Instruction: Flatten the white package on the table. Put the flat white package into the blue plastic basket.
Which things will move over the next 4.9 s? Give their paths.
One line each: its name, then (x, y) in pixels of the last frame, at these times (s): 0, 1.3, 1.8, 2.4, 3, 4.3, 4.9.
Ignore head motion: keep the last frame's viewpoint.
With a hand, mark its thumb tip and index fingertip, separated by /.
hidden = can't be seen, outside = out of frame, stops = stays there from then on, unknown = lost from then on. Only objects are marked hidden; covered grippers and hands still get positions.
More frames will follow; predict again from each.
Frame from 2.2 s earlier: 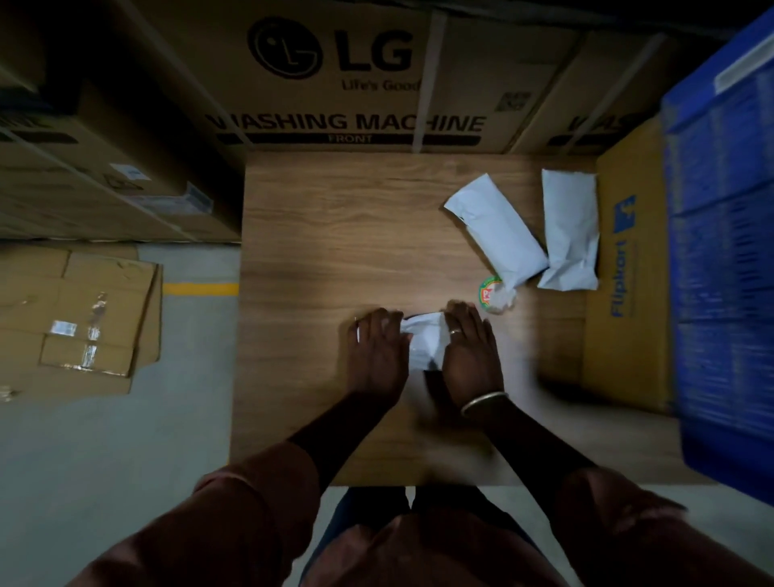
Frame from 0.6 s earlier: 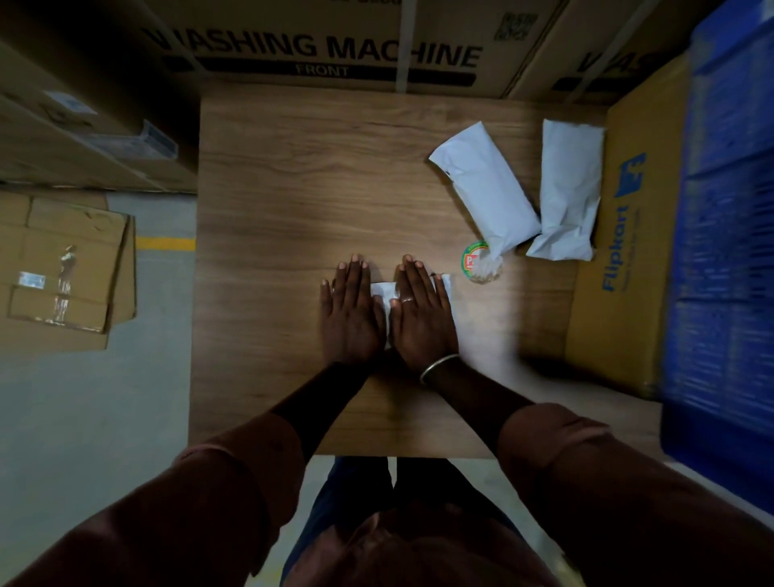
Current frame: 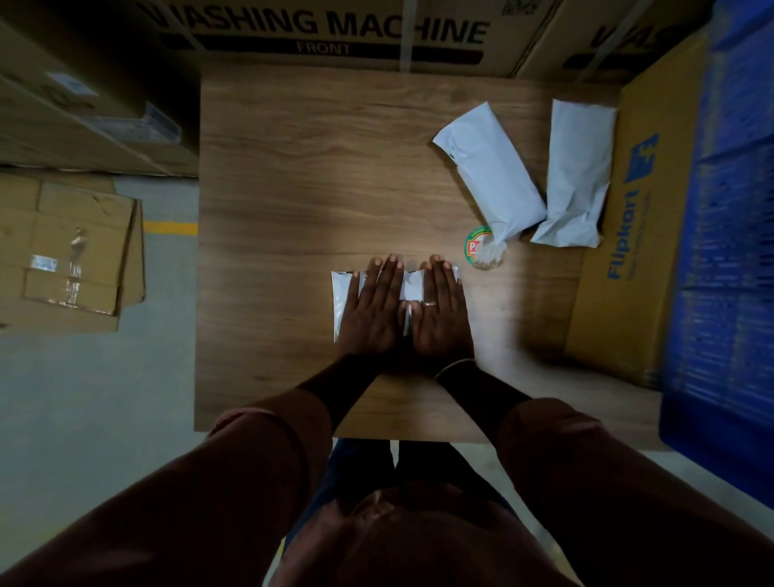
white plastic mailer package: (398, 303) (390, 300) (390, 302) (373, 284) outside outside outside
left hand: (401, 299)/(391, 266) (367, 290)/(358, 259) (373, 291)/(366, 262) (350, 261)/(352, 246) outside outside outside
right hand: (420, 301)/(433, 269) (397, 293)/(414, 257) (395, 299)/(407, 262) (413, 270)/(422, 248) outside outside outside

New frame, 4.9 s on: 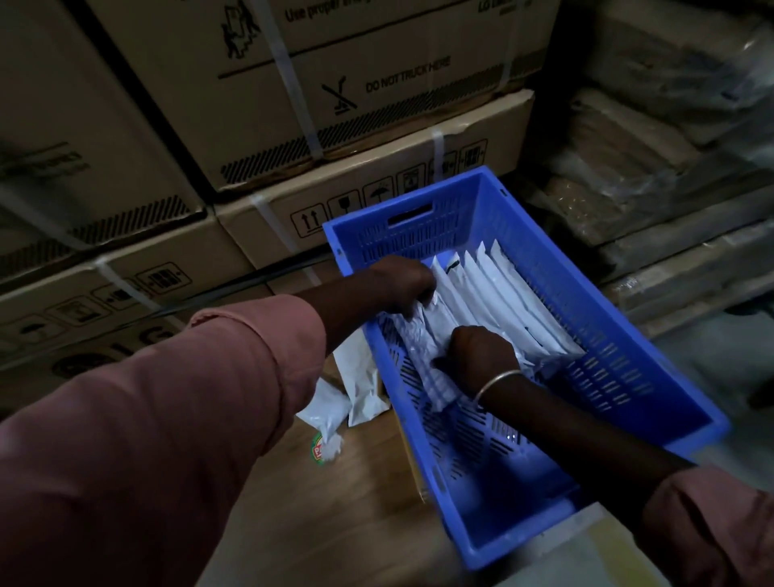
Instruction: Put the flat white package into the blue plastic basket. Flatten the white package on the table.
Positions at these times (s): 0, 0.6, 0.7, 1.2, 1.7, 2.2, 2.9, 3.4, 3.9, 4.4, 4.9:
white plastic mailer package: (316, 402) (316, 402) (316, 402) (316, 402) (304, 418) (297, 514) (299, 514) (300, 513) (301, 515) (303, 511) (252, 457)
left hand: (405, 317)/(423, 299) (256, 246)/(255, 219) (200, 271)/(191, 234) (173, 373)/(170, 348) (269, 437)/(273, 417) (273, 516)/(265, 487) (274, 513)/(264, 485) (291, 494)/(290, 470) (294, 494)/(290, 467) (290, 509)/(286, 483) (215, 473)/(223, 456)
right hand: (432, 357)/(455, 347) (403, 250)/(418, 232) (325, 253)/(339, 231) (230, 363)/(238, 344) (293, 450)/(299, 418) (290, 523)/(289, 482) (289, 513)/(295, 480) (303, 492)/(310, 463) (305, 492)/(318, 463) (307, 502)/(306, 479) (241, 454)/(241, 441)

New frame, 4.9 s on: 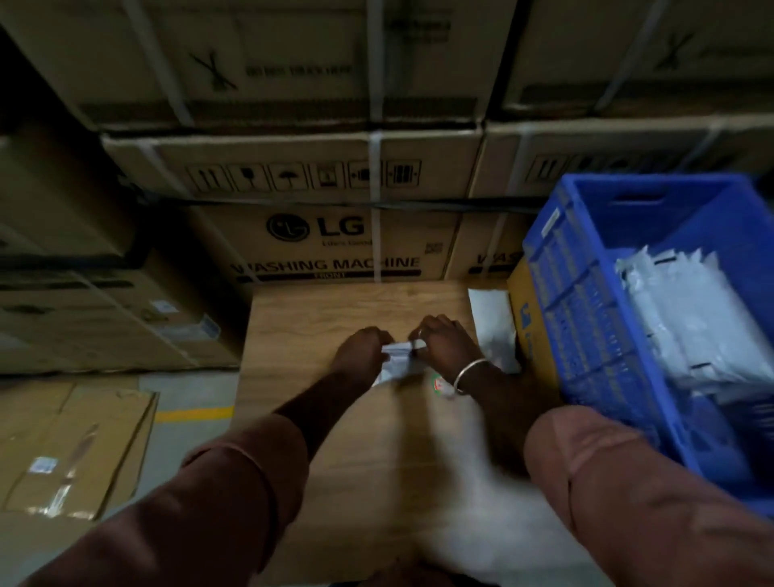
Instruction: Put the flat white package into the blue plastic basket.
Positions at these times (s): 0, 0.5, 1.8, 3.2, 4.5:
white plastic mailer package: (403, 361) (369, 230) (657, 319) (644, 306) (635, 313)
left hand: (385, 359)/(392, 348) (346, 223)/(360, 214) (625, 254)/(630, 255) (608, 276)/(621, 265) (639, 219)/(634, 220)
right hand: (415, 352)/(412, 341) (394, 226)/(398, 218) (657, 323)/(674, 320) (626, 367)/(642, 355) (698, 261)/(685, 280)

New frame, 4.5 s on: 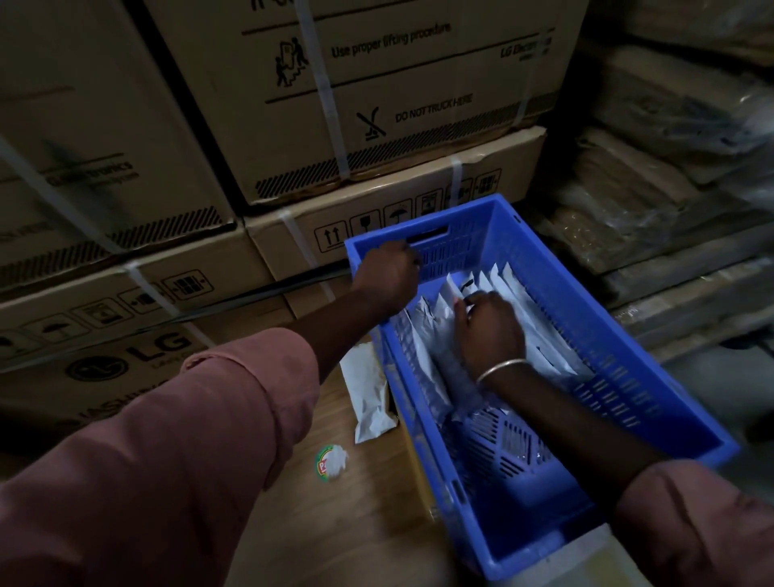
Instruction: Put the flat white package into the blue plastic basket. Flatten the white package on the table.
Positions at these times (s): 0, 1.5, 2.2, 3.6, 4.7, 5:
white plastic mailer package: (368, 391) (307, 507) (317, 509) (323, 505) (226, 402) (232, 368)
left hand: (411, 266)/(414, 265) (229, 512)/(228, 483) (285, 508)/(280, 478) (295, 496)/(286, 469) (164, 417)/(176, 406) (151, 372)/(166, 364)
right hand: (459, 296)/(466, 310) (288, 537)/(289, 499) (294, 505)/(305, 476) (320, 484)/(327, 450) (229, 390)/(233, 380) (231, 362)/(245, 358)

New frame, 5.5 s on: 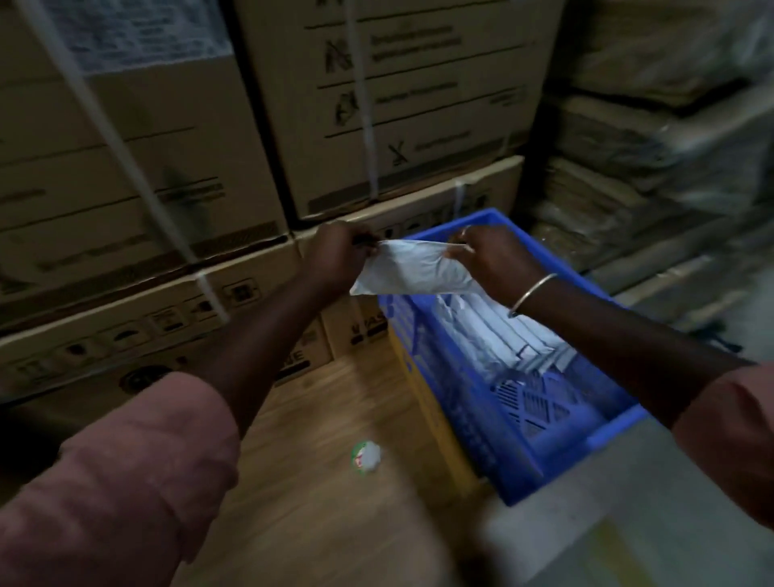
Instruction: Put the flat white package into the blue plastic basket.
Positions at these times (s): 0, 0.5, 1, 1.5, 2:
white plastic mailer package: (414, 267) (478, 318) (455, 325) (448, 330) (450, 337)
left hand: (364, 253)/(376, 245) (452, 270)/(460, 268) (429, 303)/(437, 303) (425, 313)/(426, 309) (441, 299)/(436, 302)
right hand: (448, 252)/(453, 257) (503, 311)/(507, 315) (454, 355)/(476, 352) (459, 346)/(458, 342) (457, 323)/(466, 326)

